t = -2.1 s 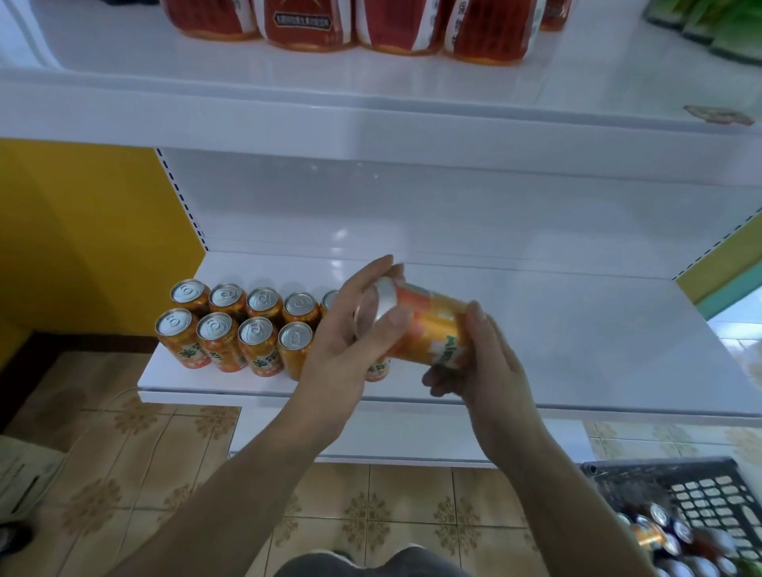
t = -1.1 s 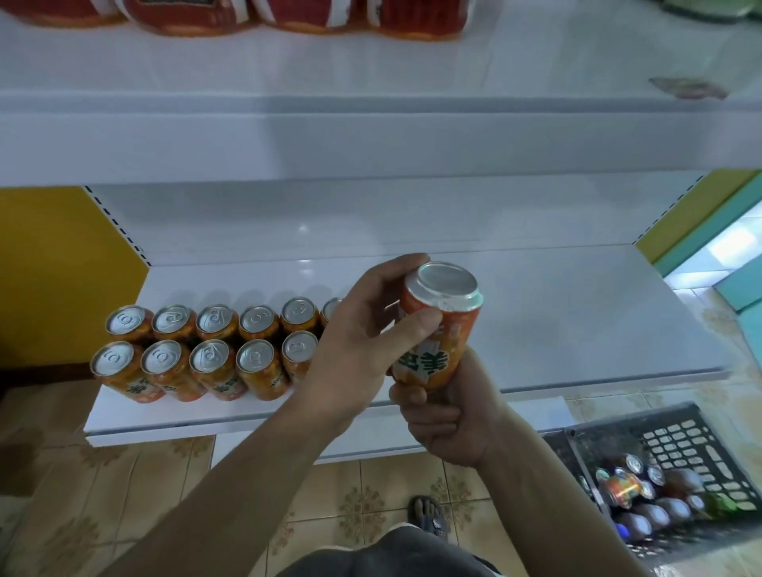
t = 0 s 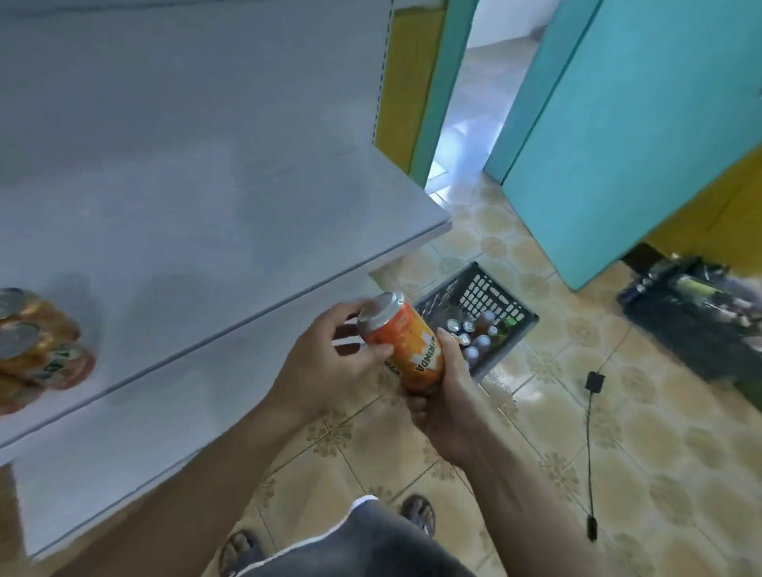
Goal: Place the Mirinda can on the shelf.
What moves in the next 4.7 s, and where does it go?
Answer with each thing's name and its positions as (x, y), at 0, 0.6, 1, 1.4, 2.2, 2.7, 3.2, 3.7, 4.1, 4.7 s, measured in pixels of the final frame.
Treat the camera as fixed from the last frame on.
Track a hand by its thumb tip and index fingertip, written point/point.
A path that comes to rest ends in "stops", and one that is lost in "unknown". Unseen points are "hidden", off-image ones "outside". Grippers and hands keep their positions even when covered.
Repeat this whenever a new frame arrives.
orange Mirinda can: (404, 341) (507, 370) (513, 355) (471, 331) stops
orange Mirinda can: (45, 356) (45, 356) (45, 356) (45, 356) (45, 356) (45, 356) (45, 356) (45, 356) (31, 354) outside
left hand: (395, 347)/(381, 302) (503, 338)/(502, 330) (493, 311)/(487, 312) (475, 322)/(471, 323) (476, 320)/(468, 320) (427, 358)/(408, 350) (201, 430)/(172, 426) (18, 414)/outside outside outside
right hand: (436, 326)/(400, 369) (543, 341)/(530, 369) (523, 322)/(535, 341) (474, 319)/(483, 311) (485, 323)/(485, 317) (437, 332)/(431, 319) (205, 353)/(205, 323) (9, 378)/(41, 322) outside/(23, 332) outside

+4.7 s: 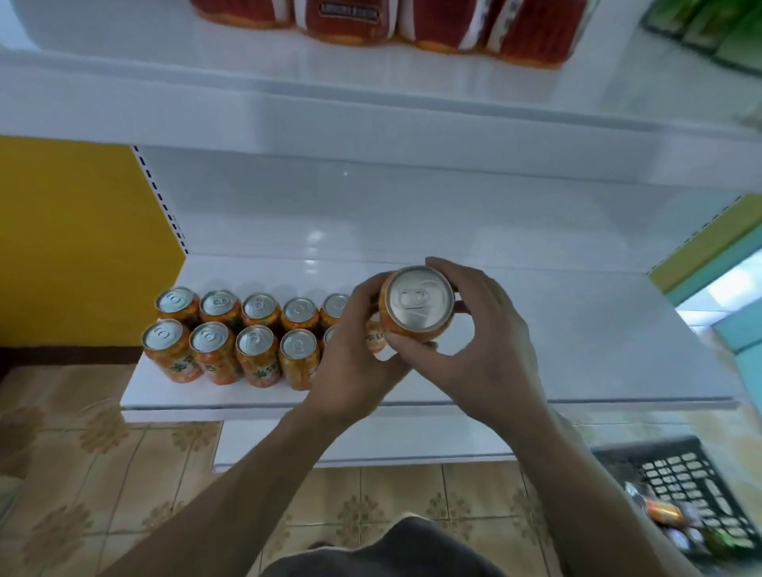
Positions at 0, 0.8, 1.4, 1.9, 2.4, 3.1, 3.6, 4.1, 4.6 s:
orange Mirinda can: (417, 305) (481, 289) (520, 286) (496, 268) (514, 293) (509, 297) (492, 306) (516, 311) (534, 325)
left hand: (427, 344)/(399, 278) (510, 347)/(465, 231) (544, 339)/(516, 221) (510, 248)/(441, 230) (503, 246)/(474, 215) (496, 273)/(470, 234) (450, 270)/(443, 262) (486, 316)/(486, 253) (530, 336)/(510, 259)
right hand: (390, 332)/(424, 264) (517, 276)/(465, 274) (492, 277)/(463, 275) (519, 287)/(515, 244) (540, 268)/(524, 250) (534, 273)/(515, 265) (495, 306)/(511, 264) (513, 296)/(461, 323) (516, 309)/(475, 349)

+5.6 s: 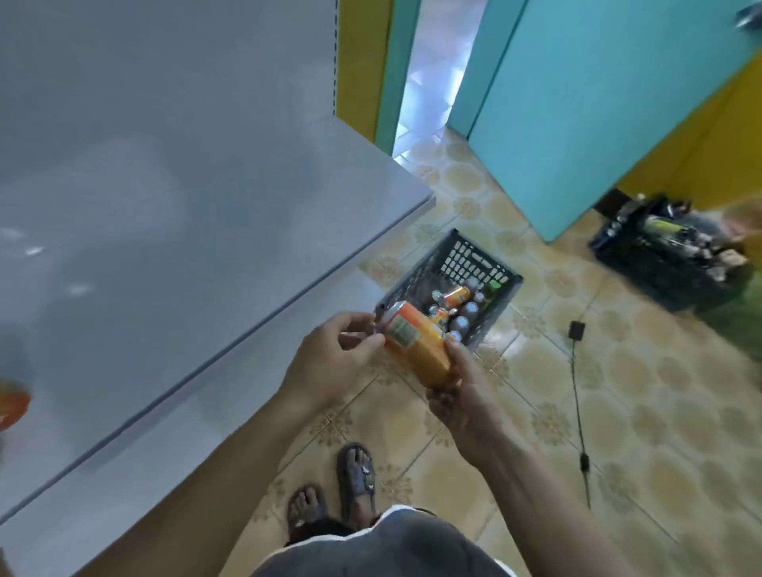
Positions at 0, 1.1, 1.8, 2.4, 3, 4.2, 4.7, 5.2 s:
orange Mirinda can: (418, 344) (442, 325) (428, 331) stops
left hand: (381, 334)/(379, 317) (449, 315)/(442, 317) (452, 303)/(439, 301) (257, 470)/(203, 447) outside unknown
right hand: (445, 337)/(431, 353) (439, 327)/(446, 321) (466, 310)/(469, 306) (279, 363)/(273, 330) outside unknown

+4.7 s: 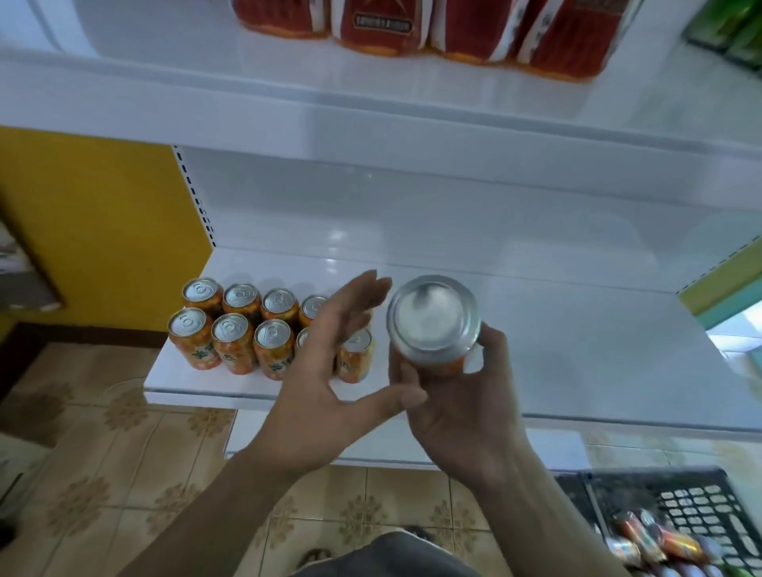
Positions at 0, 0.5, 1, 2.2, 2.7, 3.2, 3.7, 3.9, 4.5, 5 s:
orange Mirinda can: (433, 324) (445, 327) (440, 325) (443, 329) (456, 339) (457, 344) (421, 311) (412, 316) stops
orange Mirinda can: (354, 311) (354, 311) (354, 311) (354, 311) (354, 311) (354, 311) (354, 311) (354, 311) (351, 309) (380, 276)
left hand: (424, 383)/(381, 275) (467, 379)/(433, 267) (427, 292)/(408, 291) (414, 306)/(412, 283) (457, 363)/(441, 284) (434, 362)/(416, 306) (402, 341)/(387, 322) (376, 342)/(365, 328) (347, 348)/(339, 352) (355, 341)/(351, 331)
right hand: (456, 315)/(392, 322) (463, 317)/(418, 325) (454, 349)/(479, 288) (453, 338)/(477, 285) (459, 322)/(414, 369) (476, 318)/(464, 338) (411, 319)/(425, 291) (404, 325)/(417, 296) (341, 318)/(356, 298) (372, 272)/(392, 249)

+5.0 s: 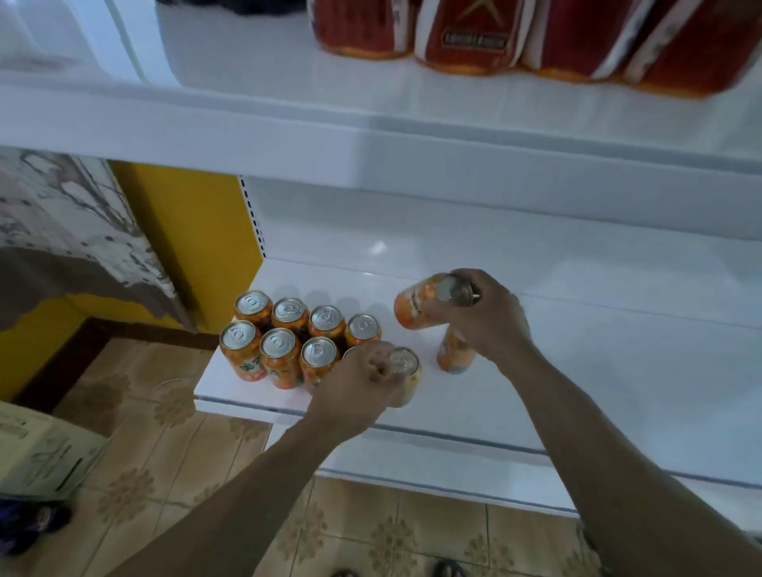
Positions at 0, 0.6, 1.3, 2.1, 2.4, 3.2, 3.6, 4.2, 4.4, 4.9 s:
orange Mirinda can: (433, 301) (472, 354) (537, 361) (577, 365) (522, 341) (519, 359) (516, 363) (539, 382) (557, 382) (553, 377)
left hand: (406, 369)/(401, 358) (426, 347)/(458, 325) (477, 350)/(502, 337) (581, 414)/(553, 285) (549, 383)/(503, 284) (498, 333)/(484, 301) (494, 326)/(467, 310) (541, 405)/(523, 323) (561, 404)/(541, 327) (527, 391)/(501, 350)
right hand: (427, 298)/(447, 273) (453, 398)/(489, 315) (508, 408)/(554, 314) (543, 342)/(505, 340) (559, 328)/(509, 307) (533, 368)/(551, 304) (518, 383)/(543, 316) (540, 361)/(506, 399) (561, 365)/(528, 399) (572, 350)/(562, 376)

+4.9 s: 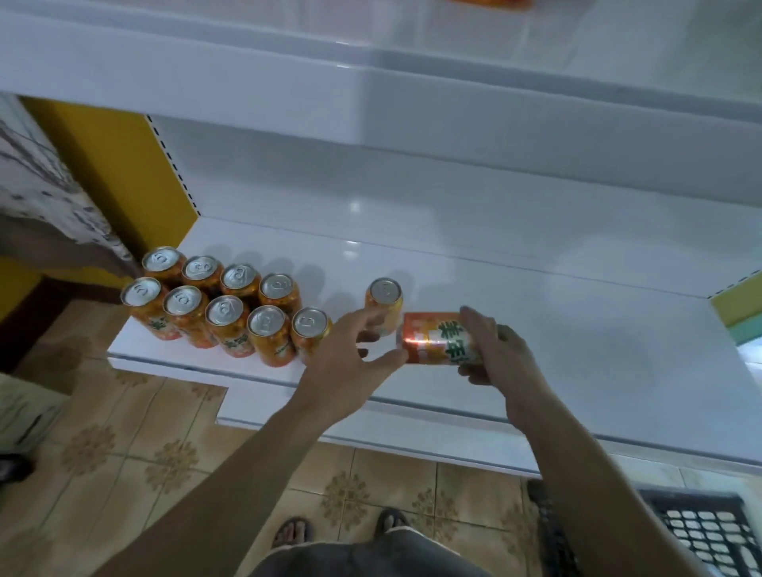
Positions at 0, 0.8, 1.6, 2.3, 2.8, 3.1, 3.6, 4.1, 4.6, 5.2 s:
orange Mirinda can: (443, 338) (410, 316) (329, 299) stops
orange Mirinda can: (311, 333) (311, 333) (297, 315) (297, 284) (316, 284) (305, 280) (297, 274) (310, 285) (325, 290) (291, 306)
left hand: (406, 350)/(389, 309) (340, 343)/(333, 332) (276, 363)/(270, 294) (251, 336)/(234, 224) (287, 327)/(274, 229) (274, 312)/(265, 218) (264, 245)/(263, 202) (272, 248)/(278, 217) (271, 274)/(286, 217) (239, 335)/(254, 244)
right hand: (461, 310)/(457, 337) (414, 303)/(420, 277) (266, 330)/(307, 286) (306, 263)/(317, 260) (340, 270)/(277, 285) (355, 274)/(296, 280) (304, 296)/(334, 272) (315, 281)/(352, 259) (369, 283)/(298, 296) (321, 290)/(273, 298)

